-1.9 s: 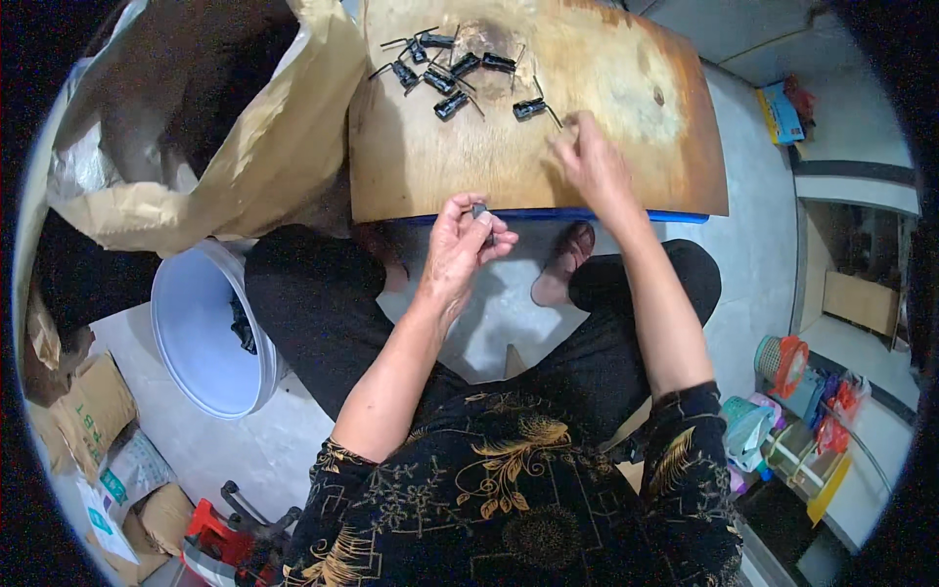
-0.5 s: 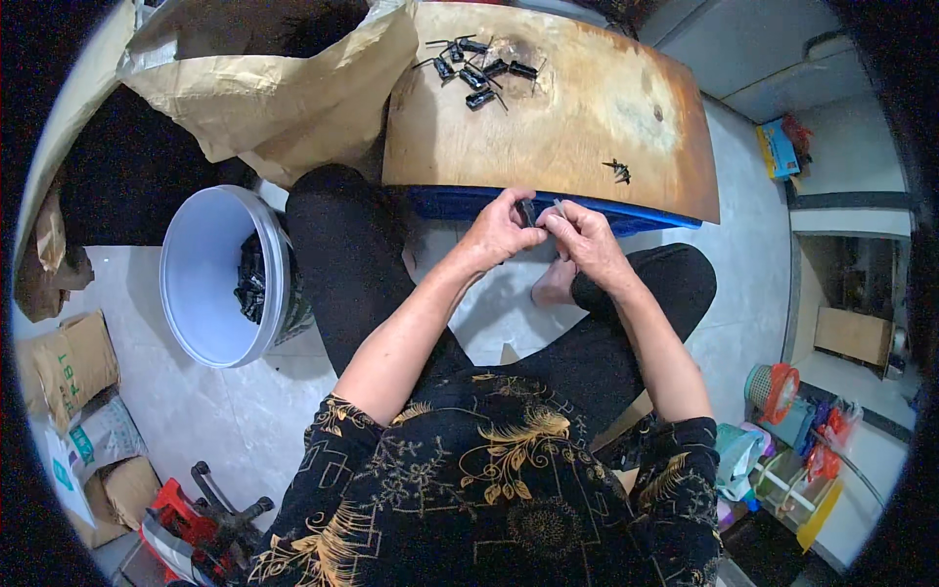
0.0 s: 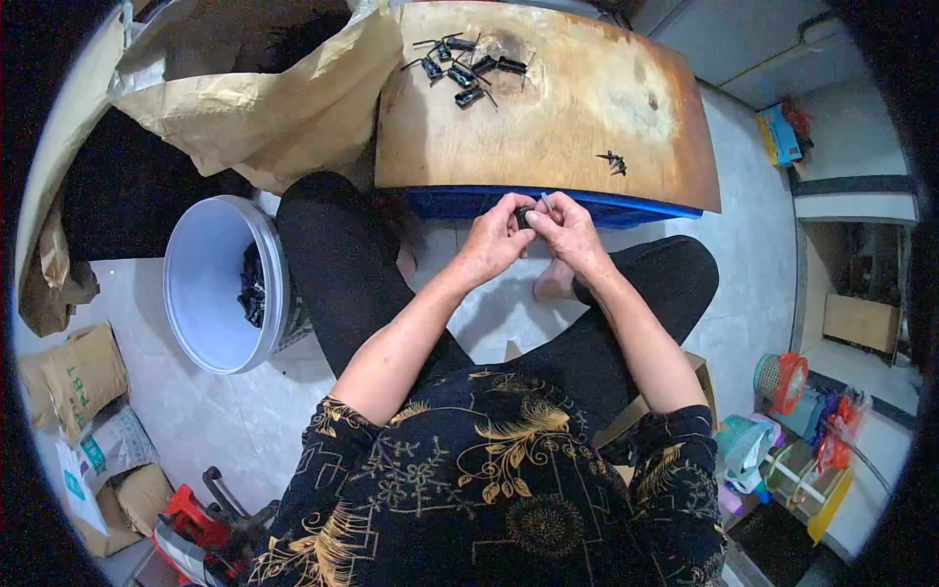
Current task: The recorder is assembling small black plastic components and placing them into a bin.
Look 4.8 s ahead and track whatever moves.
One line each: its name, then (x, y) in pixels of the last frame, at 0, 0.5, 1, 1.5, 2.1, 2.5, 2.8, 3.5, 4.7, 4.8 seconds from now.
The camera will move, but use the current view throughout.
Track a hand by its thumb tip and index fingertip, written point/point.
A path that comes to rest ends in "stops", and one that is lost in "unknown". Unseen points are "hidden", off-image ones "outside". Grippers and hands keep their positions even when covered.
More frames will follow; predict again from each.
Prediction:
black plastic component: hidden hidden hidden hidden (488, 246) (499, 263) hidden hidden hidden hidden
black plastic component: (524, 217) (514, 212) (517, 219) (509, 194) (507, 208) (526, 228) (524, 223) (518, 204) (491, 192) (489, 188)
left hand: (533, 233)/(532, 208) (532, 223)/(523, 203) (525, 233)/(521, 209) (525, 202)/(511, 183) (509, 202)/(515, 184) (535, 224)/(545, 207) (534, 236)/(539, 206) (520, 219)/(522, 194) (490, 203)/(491, 179) (488, 200)/(489, 175)
right hand: (530, 213)/(536, 214) (534, 214)/(531, 234) (529, 222)/(527, 233) (531, 193)/(525, 199) (538, 207)/(535, 208) (539, 214)/(529, 214) (534, 211)/(528, 214) (530, 207)/(515, 204) (498, 194)/(485, 191) (497, 192)/(484, 190)

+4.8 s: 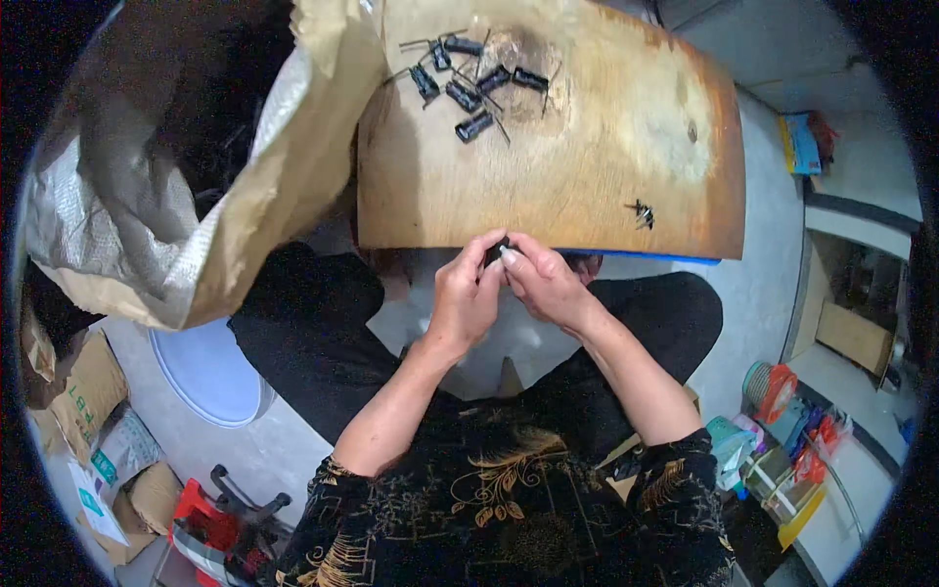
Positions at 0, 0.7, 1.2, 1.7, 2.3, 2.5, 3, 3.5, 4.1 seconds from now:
black plastic component: (530, 79) (551, 79) (512, 286) (523, 296) (510, 291) (505, 288) (489, 260) (528, 313) (524, 287)
left hand: (494, 264)/(496, 233) (209, 328)/(190, 310) (529, 312)/(501, 247) (532, 308)/(529, 277) (520, 303)/(516, 280) (511, 298)/(506, 274) (502, 267)/(497, 240) (529, 309)/(546, 282) (527, 300)/(537, 270)
right hand: (505, 257)/(490, 246) (561, 120)/(558, 107) (538, 295)/(532, 295) (535, 292)/(535, 303) (524, 297)/(521, 300) (516, 290)/(515, 294) (527, 275)/(521, 270) (542, 302)/(537, 287) (546, 287)/(529, 277)

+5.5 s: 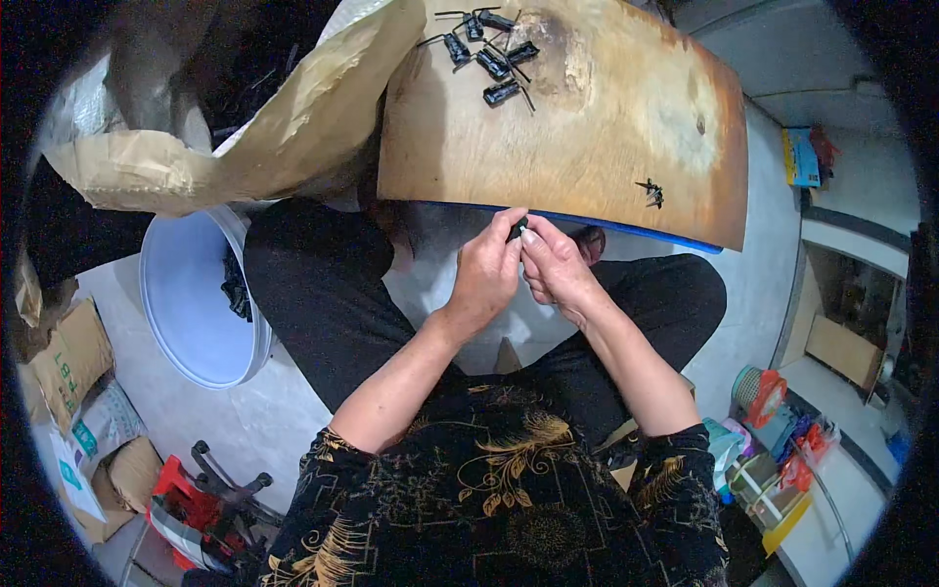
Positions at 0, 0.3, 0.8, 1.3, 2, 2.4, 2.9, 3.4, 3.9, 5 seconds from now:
black plastic component: (516, 229) (506, 216) (508, 222) (497, 208) hidden hidden hidden hidden hidden hidden
black plastic component: (500, 92) (500, 92) (500, 92) (500, 92) (529, 225) (549, 268) (541, 255) (531, 254) (511, 223) (553, 268)
small metal rod tool: hidden hidden hidden hidden (559, 224) (563, 251) hidden hidden hidden (569, 241)
left hand: (515, 240)/(520, 211) (509, 231)/(510, 205) (508, 231)/(511, 206) (503, 217)/(500, 193) (523, 247)/(520, 189) (535, 268)/(555, 234) (542, 261)/(540, 233) (536, 263)/(534, 243) (525, 232)/(520, 213) (548, 271)/(559, 241)
right hand: (525, 230)/(512, 223) (516, 222)/(500, 218) (517, 222)/(504, 222) (530, 136)/(544, 122) (548, 229)/(559, 248) (550, 260)/(559, 278) (560, 249)/(547, 263) (542, 256)/(540, 261) (539, 234)/(535, 232) (555, 247)/(546, 243)

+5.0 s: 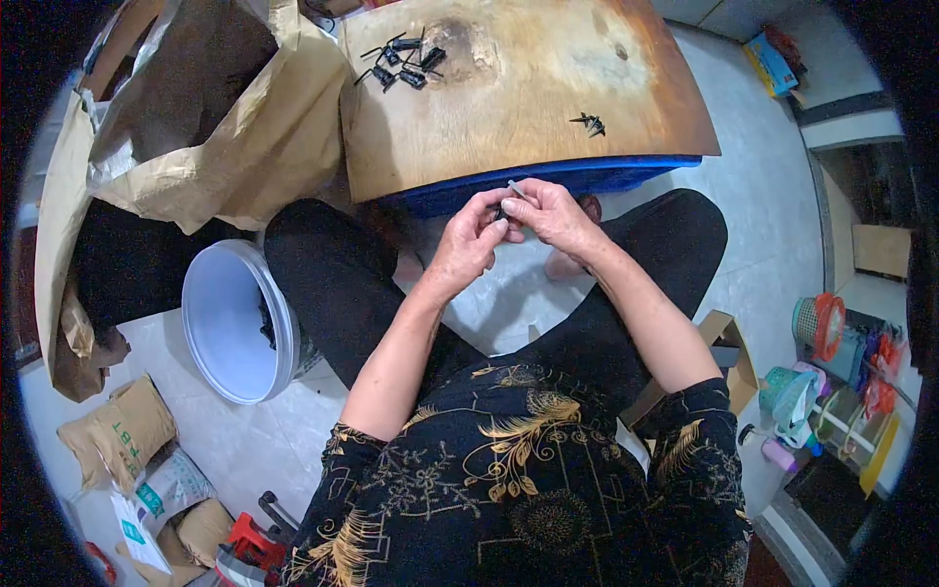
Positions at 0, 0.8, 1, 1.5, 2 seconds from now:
black plastic component: (503, 214) (488, 191) (478, 197) (238, 243) (226, 288)
black plastic component: (433, 59) (433, 59) (433, 59) (433, 59) (457, 67)
small metal rod tool: (518, 191) hidden hidden hidden (491, 84)
left hand: (506, 222)/(511, 194) (489, 207)/(489, 180) (482, 205)/(480, 179) (244, 254)/(225, 231) (246, 275)/(220, 256)
right hand: (504, 198)/(500, 200) (495, 196)/(482, 194) (487, 194)/(475, 196) (446, 92)/(453, 76) (484, 93)/(489, 102)

